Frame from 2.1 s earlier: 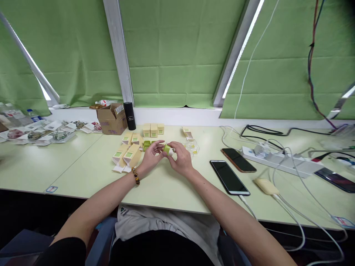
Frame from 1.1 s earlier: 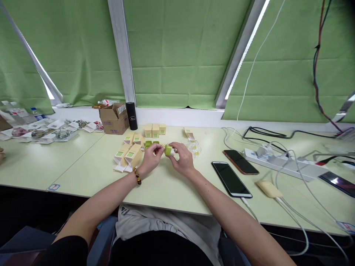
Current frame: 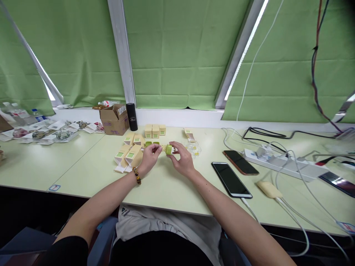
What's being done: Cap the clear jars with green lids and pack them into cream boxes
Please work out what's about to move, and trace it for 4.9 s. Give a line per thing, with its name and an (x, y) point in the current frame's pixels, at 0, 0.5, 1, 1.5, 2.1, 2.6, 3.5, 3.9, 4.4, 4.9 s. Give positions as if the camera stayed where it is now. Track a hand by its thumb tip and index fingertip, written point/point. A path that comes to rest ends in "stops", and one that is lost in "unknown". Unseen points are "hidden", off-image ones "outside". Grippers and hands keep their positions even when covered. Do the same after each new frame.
green lid: (169, 150) (169, 150) (168, 149) (168, 149) (168, 149) (167, 149) (167, 151) (167, 151) (161, 144) (160, 144)
left hand: (163, 147)/(162, 149) (168, 156)/(168, 143) (166, 153)/(167, 144) (166, 153)/(168, 143) (166, 153)/(167, 143) (167, 153)/(167, 143) (162, 147)/(163, 155) (167, 154)/(171, 146) (162, 146)/(162, 145) (159, 145)/(161, 146)
right hand: (170, 153)/(169, 144) (171, 153)/(168, 141) (171, 153)/(166, 149) (171, 154)/(165, 149) (171, 154)/(165, 151) (171, 154)/(166, 146) (168, 154)/(168, 145) (168, 152)/(170, 142) (175, 154)/(172, 149) (173, 155)/(171, 153)

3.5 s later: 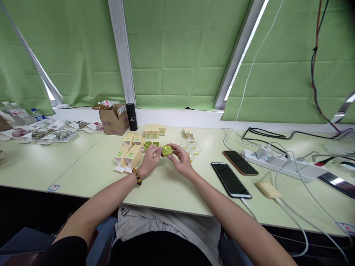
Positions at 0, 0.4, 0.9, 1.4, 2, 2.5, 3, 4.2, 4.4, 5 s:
green lid: (167, 151) (167, 151) (161, 144) (160, 144) (158, 143) (161, 145) (163, 145) (168, 149) (168, 149) (163, 147)
left hand: (162, 147)/(163, 155) (166, 154)/(170, 147) (161, 146)/(162, 145) (159, 145)/(161, 146) (156, 143)/(159, 145) (161, 145)/(161, 140) (162, 145)/(162, 140) (169, 154)/(166, 144) (170, 156)/(167, 144) (166, 147)/(166, 145)
right hand: (168, 154)/(167, 145) (168, 153)/(169, 142) (174, 154)/(171, 149) (173, 155)/(171, 154) (174, 147)/(172, 144) (176, 146)/(175, 141) (170, 148)/(171, 144) (172, 147)/(170, 146) (171, 147)/(170, 147) (165, 154)/(169, 146)

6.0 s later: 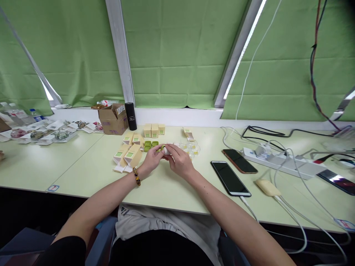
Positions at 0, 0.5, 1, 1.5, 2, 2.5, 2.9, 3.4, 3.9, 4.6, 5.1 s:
green lid: (163, 149) (162, 148) (161, 149) (162, 149) (164, 148) (166, 149) (168, 151) (164, 148) (160, 146) (159, 145) (157, 144)
clear jar: hidden hidden hidden hidden hidden hidden hidden (183, 149) (176, 158) (170, 149) (173, 147)
left hand: (168, 150)/(169, 146) (166, 149)/(168, 145) (168, 150)/(169, 146) (168, 150)/(169, 147) (166, 149)/(167, 150) (160, 145)/(169, 151) (165, 152)/(169, 147) (162, 146)/(164, 143) (158, 143)/(158, 145) (156, 142)/(157, 144) (154, 142)/(155, 143)
right hand: (168, 154)/(163, 146) (168, 154)/(163, 145) (167, 154)/(162, 144) (166, 154)/(163, 144) (166, 153)/(166, 144) (167, 154)/(170, 143) (168, 154)/(173, 142) (180, 145)/(177, 147) (178, 155)/(180, 160) (174, 144)/(172, 144) (167, 150)/(174, 138)

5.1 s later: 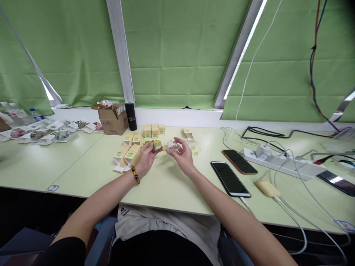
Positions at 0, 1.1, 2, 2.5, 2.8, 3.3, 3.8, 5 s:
green lid: (157, 144) (157, 142) (164, 146) (164, 146) (166, 147) (166, 147) (165, 147) (168, 146)
clear jar: (172, 147) (167, 150) (165, 153) (165, 152) (166, 153) (166, 152) (168, 149) (171, 148)
left hand: (154, 142)/(155, 143) (155, 142)/(153, 138) (161, 146)/(161, 141) (163, 147)/(163, 141) (164, 148)/(165, 142) (169, 152)/(164, 143) (165, 148)/(162, 143) (164, 148)/(162, 143)
right hand: (167, 151)/(174, 139) (170, 147)/(169, 146) (169, 148)/(169, 150) (170, 148)/(170, 149) (170, 148)/(170, 149) (171, 146)/(171, 148) (166, 152)/(168, 142) (168, 150)/(172, 140)

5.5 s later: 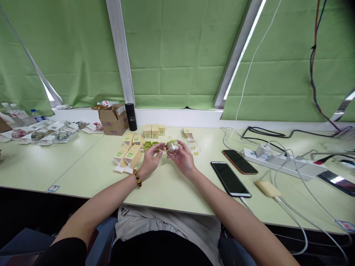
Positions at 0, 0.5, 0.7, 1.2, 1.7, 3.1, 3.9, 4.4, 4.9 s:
green lid: (172, 143) (175, 144) (172, 145) (164, 148) (166, 156) (169, 160) (168, 165) stops
clear jar: (173, 147) (177, 148) (174, 148) (165, 151) (167, 161) (169, 165) (169, 168) stops
cream box with green label: (188, 134) (188, 134) (188, 134) (188, 134) (188, 134) (176, 119) (160, 138) (168, 149) (166, 149)
left hand: (164, 150)/(165, 144) (161, 146)/(162, 149) (159, 145)/(159, 149) (168, 151)/(162, 143) (168, 161)/(169, 152) (172, 166)/(171, 158) (161, 145)/(160, 139) (165, 151)/(162, 143) (161, 152)/(160, 148)
right hand: (178, 145)/(176, 142) (179, 145)/(174, 144) (178, 146)/(174, 144) (165, 155)/(171, 142) (183, 143)/(181, 139) (183, 133)/(183, 125) (173, 149)/(171, 144) (173, 151)/(170, 141) (174, 154)/(170, 152)

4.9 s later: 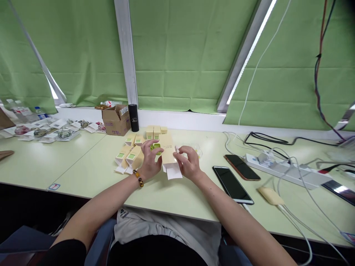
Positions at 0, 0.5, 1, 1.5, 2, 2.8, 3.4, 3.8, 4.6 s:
cream box with green label: (169, 151) (171, 159) (171, 145) (168, 145) (169, 148) (169, 147) (171, 147) (171, 147) (168, 145)
left hand: (163, 154)/(162, 150) (167, 157)/(166, 147) (168, 154)/(162, 142) (167, 155)/(165, 143) (166, 153)/(166, 143) (168, 154)/(168, 145) (168, 157)/(168, 142) (172, 163)/(168, 142) (165, 153)/(165, 144)
right hand: (175, 157)/(172, 154) (175, 162)/(175, 150) (176, 153)/(177, 145) (176, 154)/(172, 147) (175, 156)/(171, 146) (173, 153)/(172, 146) (173, 153)/(173, 145) (173, 152)/(174, 144) (173, 157)/(170, 147)

